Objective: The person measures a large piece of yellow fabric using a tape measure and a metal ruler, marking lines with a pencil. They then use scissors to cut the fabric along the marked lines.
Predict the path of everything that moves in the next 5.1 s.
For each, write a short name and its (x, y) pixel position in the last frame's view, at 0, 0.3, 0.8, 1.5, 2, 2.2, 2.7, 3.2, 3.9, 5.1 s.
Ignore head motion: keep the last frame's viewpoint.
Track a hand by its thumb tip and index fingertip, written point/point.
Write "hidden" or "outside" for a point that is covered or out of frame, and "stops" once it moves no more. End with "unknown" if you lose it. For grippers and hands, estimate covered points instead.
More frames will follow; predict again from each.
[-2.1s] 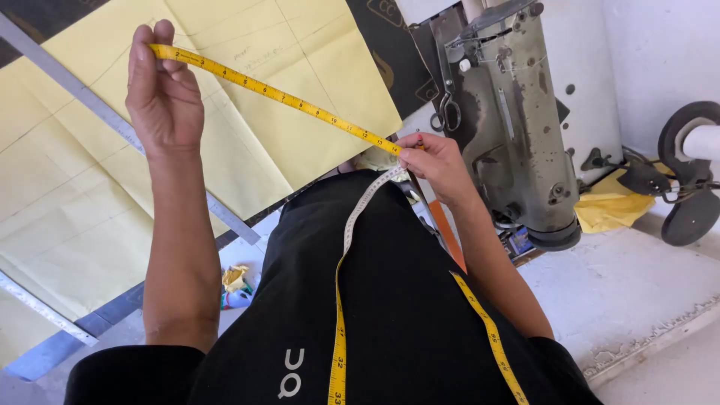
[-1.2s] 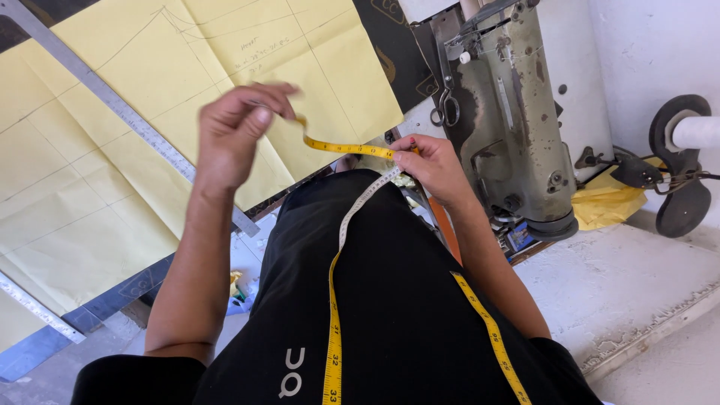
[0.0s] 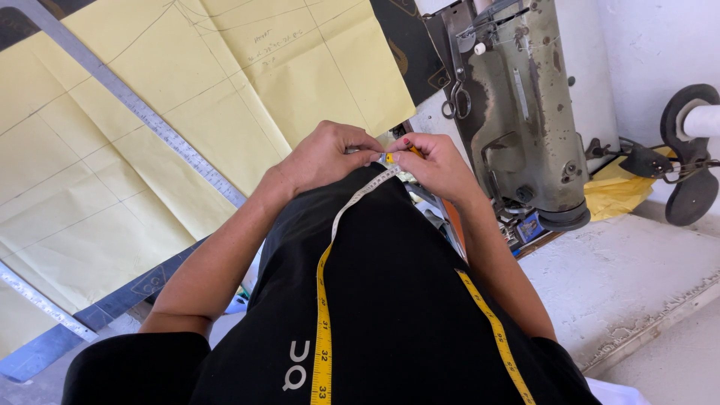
yellow tape measure: (380, 178) (375, 176) (358, 185) (351, 194) (327, 170) (338, 153) (358, 138) (347, 66) (344, 72) (360, 104)
orange pencil: (415, 151) (408, 149) (392, 153) (370, 166) (386, 157) (396, 141) (406, 116) (370, 77) (367, 88) hidden
left hand: (379, 157)/(386, 151) (371, 155)/(377, 147) (363, 156)/(369, 147) (349, 166)/(343, 171) (347, 148)/(351, 140) (347, 132)/(337, 106) (352, 104)/(353, 101) (309, 12)/outside (329, 21)/outside (339, 62)/(306, 9)
right hand: (397, 159)/(388, 157) (388, 156)/(378, 154) (367, 159)/(368, 160) (347, 169)/(341, 158) (359, 158)/(357, 156) (368, 140)/(370, 137) (384, 110)/(383, 113) (355, 72)/(349, 86) (348, 84)/(346, 95) (386, 85)/(384, 116)

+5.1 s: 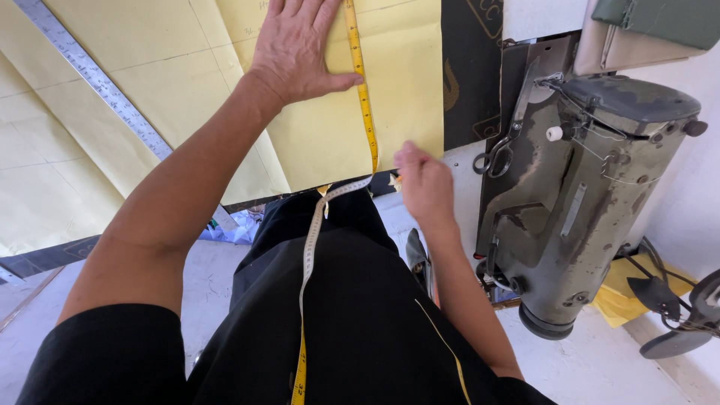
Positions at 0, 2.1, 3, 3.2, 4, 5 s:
yellow tape measure: (372, 146) hidden (306, 136) (295, 136) (287, 131) (352, 172)
orange pencil: hidden hidden (375, 139) (400, 104) outside (369, 122)
right hand: (411, 145)/(395, 173) (383, 102)/(382, 111) (355, 126)/(351, 122) (407, 65)/(381, 78) outside (365, 124)/(362, 128)

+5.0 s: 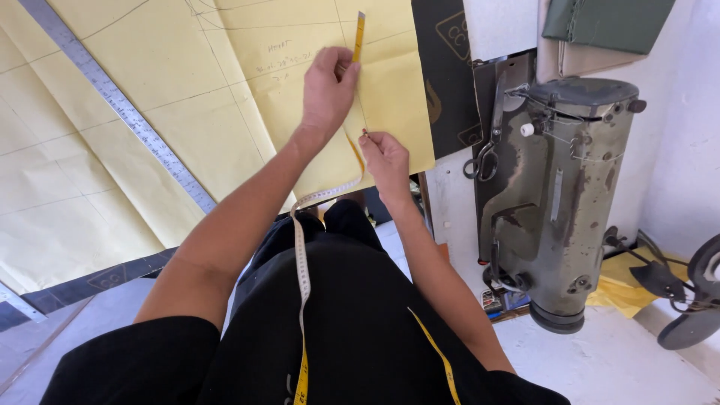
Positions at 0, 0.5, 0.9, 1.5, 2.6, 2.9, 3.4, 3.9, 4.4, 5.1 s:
yellow tape measure: (356, 180) (362, 171) (365, 168) (375, 178) (372, 171) stops
orange pencil: (367, 135) (375, 125) (377, 125) (390, 201) (401, 152) (400, 150) (397, 150) (394, 138) (390, 140) (397, 147)
left hand: (354, 67)/(354, 63) (368, 65)/(365, 62) (364, 77)/(360, 51) (372, 96)/(363, 50) (371, 120)/(359, 53) (370, 123)/(356, 55) (367, 131)/(355, 57) (367, 131)/(354, 58) (366, 132)/(353, 62) (365, 133)/(351, 71)
right hand: (364, 137)/(362, 141) (357, 117)/(356, 126) (358, 118)/(350, 122) (376, 195)/(371, 207) (390, 149)/(390, 142) (386, 148)/(385, 144) (385, 146)/(383, 144) (380, 135)/(378, 132) (377, 136)/(376, 133) (383, 142)/(380, 142)

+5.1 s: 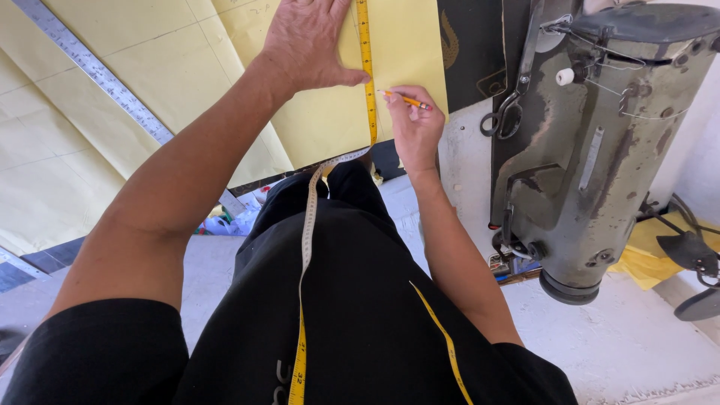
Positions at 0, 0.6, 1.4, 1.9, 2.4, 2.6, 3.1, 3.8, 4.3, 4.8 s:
yellow tape measure: (372, 129) (372, 128) (373, 130) (374, 131) (374, 127) (375, 119) (378, 101) (378, 122) stops
orange pencil: (407, 100) (403, 104) (402, 109) (398, 141) (404, 124) (388, 137) (388, 139) (412, 32) (404, 32) (402, 30)
right hand: (390, 94)/(386, 94) (387, 98)/(384, 98) (386, 104)/(383, 104) (407, 122)/(391, 122) (389, 119)/(390, 108) (370, 125)/(379, 111) (375, 126)/(378, 114) (398, 28)/(390, 19) (385, 24)/(380, 22) (383, 22)/(379, 24)

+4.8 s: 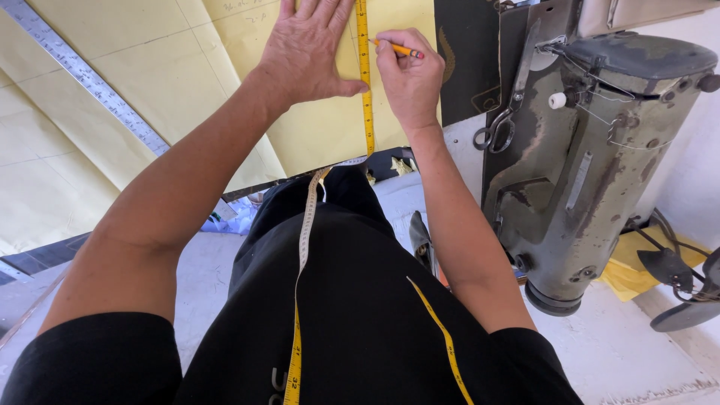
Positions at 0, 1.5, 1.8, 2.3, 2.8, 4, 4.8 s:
yellow tape measure: (369, 135) (373, 114) (372, 116) (373, 124) (373, 127) (369, 134) (369, 135)
orange pencil: (399, 49) (384, 182) (383, 184) (382, 187) (382, 189) (402, 51) (399, 56)
left hand: (370, 89)/outside (385, 76)/outside (384, 78)/outside (379, 71)/outside (377, 82)/outside stops
right hand: (381, 40)/(377, 41) (371, 159)/(365, 143) (371, 160)/(365, 145) (371, 164)/(364, 149) (370, 166)/(364, 152) (385, 40)/(379, 40) (384, 45)/(378, 41)

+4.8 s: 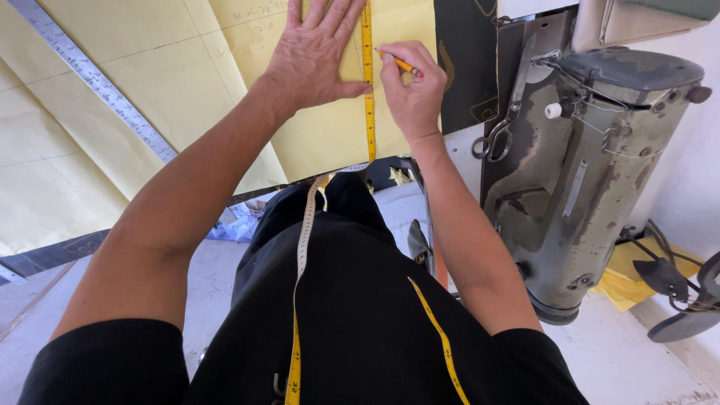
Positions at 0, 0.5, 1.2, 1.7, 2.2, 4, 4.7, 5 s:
yellow tape measure: (371, 141) (371, 147) (328, 200) (281, 210) (243, 203) (216, 144) (226, 169) (226, 170)
orange pencil: (402, 64) (411, 83) hidden hidden (272, 221) (237, 166) (239, 159) (238, 144)
long metal ruler: (115, 99) (115, 99) (115, 99) (75, 105) (94, 106) stops
left hand: (378, 87)/outside (378, 92)/(366, 2) (320, 191)/(314, 176) (144, 175)/(128, 176) (176, 122)/(195, 119) unknown
right hand: (388, 54)/(382, 50) (408, 79)/(403, 90) (327, 208)/(327, 210) (303, 193)/(304, 172) (246, 221)/(242, 220) (220, 155)/(218, 182) (241, 141)/(233, 151) (218, 137)/(213, 131)

